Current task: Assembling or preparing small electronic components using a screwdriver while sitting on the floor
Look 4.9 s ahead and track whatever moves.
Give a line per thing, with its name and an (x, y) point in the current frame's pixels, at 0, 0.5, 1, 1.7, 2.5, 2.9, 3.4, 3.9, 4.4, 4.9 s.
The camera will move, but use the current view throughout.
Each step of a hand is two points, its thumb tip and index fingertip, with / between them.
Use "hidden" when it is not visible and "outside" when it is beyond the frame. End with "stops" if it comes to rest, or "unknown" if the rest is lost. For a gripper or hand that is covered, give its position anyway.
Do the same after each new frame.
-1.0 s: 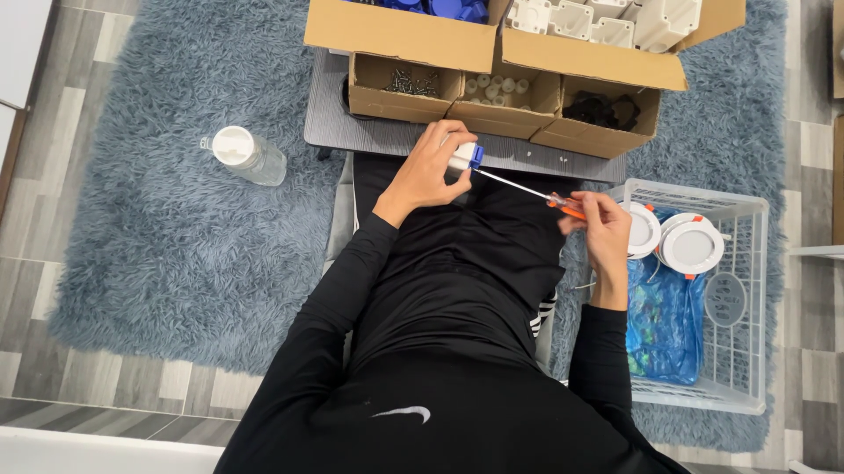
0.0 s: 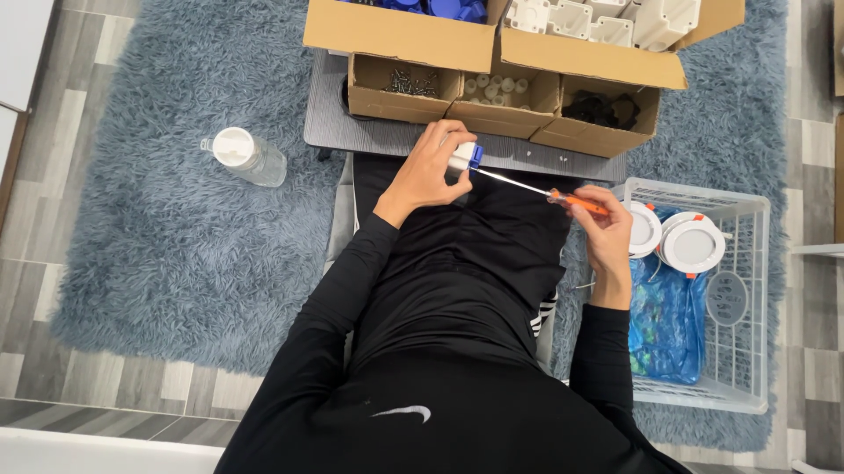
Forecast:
left hand: (465, 174)/(474, 139) (466, 175)/(475, 139) (465, 174)/(474, 139) (464, 173)/(474, 138) (466, 174)/(474, 140) (468, 173)/(473, 140) (474, 171)/(473, 138) (486, 170)/(486, 152) (446, 95)/(429, 98) (465, 167)/(463, 133)
right hand: (575, 203)/(580, 192) (576, 204)/(581, 192) (579, 201)/(580, 192) (575, 204)/(580, 192) (585, 199)/(581, 192) (589, 200)/(582, 192) (594, 206)/(591, 199) stops

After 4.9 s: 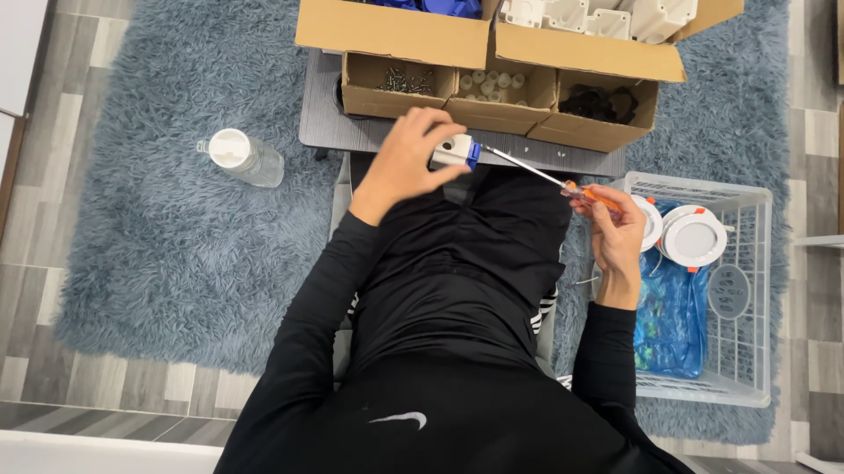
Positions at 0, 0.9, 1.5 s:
left hand: (463, 165)/(460, 130) (457, 172)/(477, 144) (469, 178)/(473, 154)

